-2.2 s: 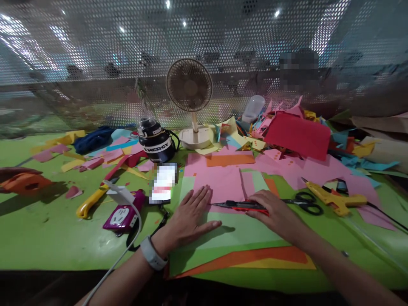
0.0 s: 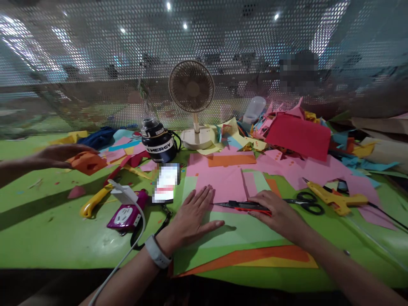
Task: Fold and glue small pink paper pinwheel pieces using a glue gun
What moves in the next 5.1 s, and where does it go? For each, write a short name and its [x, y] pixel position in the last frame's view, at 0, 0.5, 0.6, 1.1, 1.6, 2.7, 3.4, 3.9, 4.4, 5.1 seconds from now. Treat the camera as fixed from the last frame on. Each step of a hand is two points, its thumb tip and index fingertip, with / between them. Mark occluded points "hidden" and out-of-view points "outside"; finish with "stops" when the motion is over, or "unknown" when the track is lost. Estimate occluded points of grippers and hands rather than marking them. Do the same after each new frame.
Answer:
orange paper pinwheel: [87, 162] [87, 162] [87, 162] [87, 162] [87, 162] [87, 162] [230, 161] [247, 167] [251, 162] [239, 171]
right hand: [252, 211]/[246, 204] [251, 211]/[244, 203] [251, 210]/[245, 203] [250, 212]/[245, 205] [250, 213]/[245, 203] [234, 166]/[232, 156] [241, 160]/[240, 164] [251, 166]/[257, 179] [251, 169]/[254, 168] [247, 175]/[247, 171]

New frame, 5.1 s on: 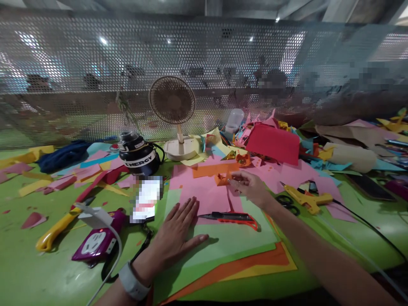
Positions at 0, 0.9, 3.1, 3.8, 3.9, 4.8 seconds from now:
orange paper pinwheel: [222, 179] [23, 204] stops
small folded orange paper piece: [243, 159] [243, 159] hidden [220, 196] [160, 168] [75, 182]
left hand: [203, 238]/[201, 202] [202, 238]/[200, 203] [205, 238]/[201, 201] [206, 238]/[202, 202] [206, 237]/[202, 202] [198, 220]/[199, 200]
right hand: [229, 182]/[230, 179] [238, 170]/[235, 170] unknown

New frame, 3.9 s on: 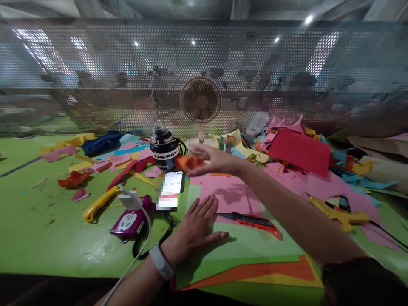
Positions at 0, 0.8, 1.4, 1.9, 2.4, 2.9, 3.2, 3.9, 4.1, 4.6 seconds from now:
red and black utility knife: [251, 221] [248, 220] [252, 215] [256, 216] [262, 214] [254, 216] [260, 215] [250, 218] stops
small folded orange paper piece: [188, 163] [122, 166] [122, 166] [122, 166] [122, 166] hidden hidden hidden hidden hidden
left hand: [225, 236]/[221, 201] [219, 217]/[219, 199] [209, 201]/[214, 199] [211, 210]/[218, 201] [216, 208]/[224, 201] stops
right hand: [190, 178]/[185, 160] [248, 225]/[249, 217] [255, 219]/[254, 216] [260, 220]/[260, 217] [270, 217]/[268, 214] [265, 218]/[261, 214] [267, 218]/[264, 214] [256, 220]/[250, 216] stops

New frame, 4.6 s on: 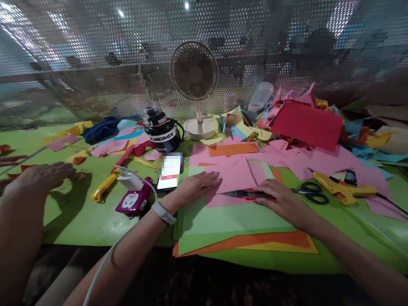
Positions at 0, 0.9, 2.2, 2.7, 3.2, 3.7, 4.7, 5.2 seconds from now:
red and black utility knife: [251, 195] [250, 196] [248, 197] [247, 198] [246, 197] [245, 197] [308, 182] [314, 193]
pink paper offcut: hidden hidden hidden hidden hidden hidden [265, 182] [257, 163]
left hand: [214, 186]/[223, 181] [217, 193]/[226, 185] [217, 194]/[227, 185] [215, 188]/[227, 185] [216, 188]/[227, 185] unknown
right hand: [255, 198]/[250, 194] [257, 199]/[251, 190] [258, 202]/[247, 192] [258, 203]/[247, 194] [256, 202]/[245, 193] [252, 204]/[241, 194] [295, 181]/[293, 177] [270, 164]/[275, 169]

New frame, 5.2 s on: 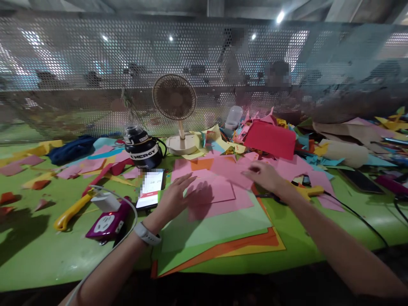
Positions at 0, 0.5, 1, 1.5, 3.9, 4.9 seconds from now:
folded pink paper sheet: [214, 189] [215, 186] [209, 181] [211, 191] stops
pink paper offcut: [232, 173] [256, 166] [261, 170] stops
left hand: [197, 191]/[198, 178] [201, 199]/[204, 188] [197, 187]/[195, 172] [201, 177]/[200, 187] unknown
right hand: [243, 173]/[248, 177] [244, 173]/[244, 169] [217, 185]/[222, 183] [208, 190]/[213, 192] [219, 201]/[220, 202] [219, 198]/[222, 198]

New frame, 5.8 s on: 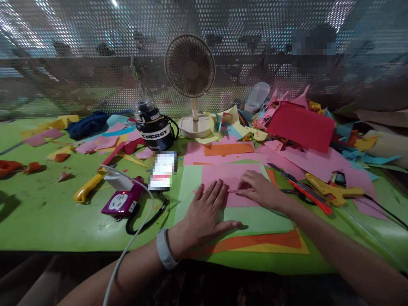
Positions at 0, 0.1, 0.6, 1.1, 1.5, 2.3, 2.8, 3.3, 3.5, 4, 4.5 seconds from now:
left hand: [238, 227]/[230, 187] [238, 227]/[230, 187] [238, 227]/[229, 187] [239, 226]/[229, 189] [237, 225]/[228, 190] [239, 224]/[228, 190] [235, 228]/[219, 189] [218, 227]/[204, 190] [218, 228]/[205, 190] [218, 228]/[205, 190] [215, 225]/[203, 192]
right hand: [235, 191]/[239, 190] [236, 190]/[240, 189] [237, 189]/[242, 189] [256, 182]/[261, 186] [225, 215]/[223, 187] [226, 213]/[224, 186] [231, 215]/[227, 186] [245, 213]/[244, 184] [249, 204]/[250, 182] [212, 197]/[230, 197] [261, 194]/[278, 195]

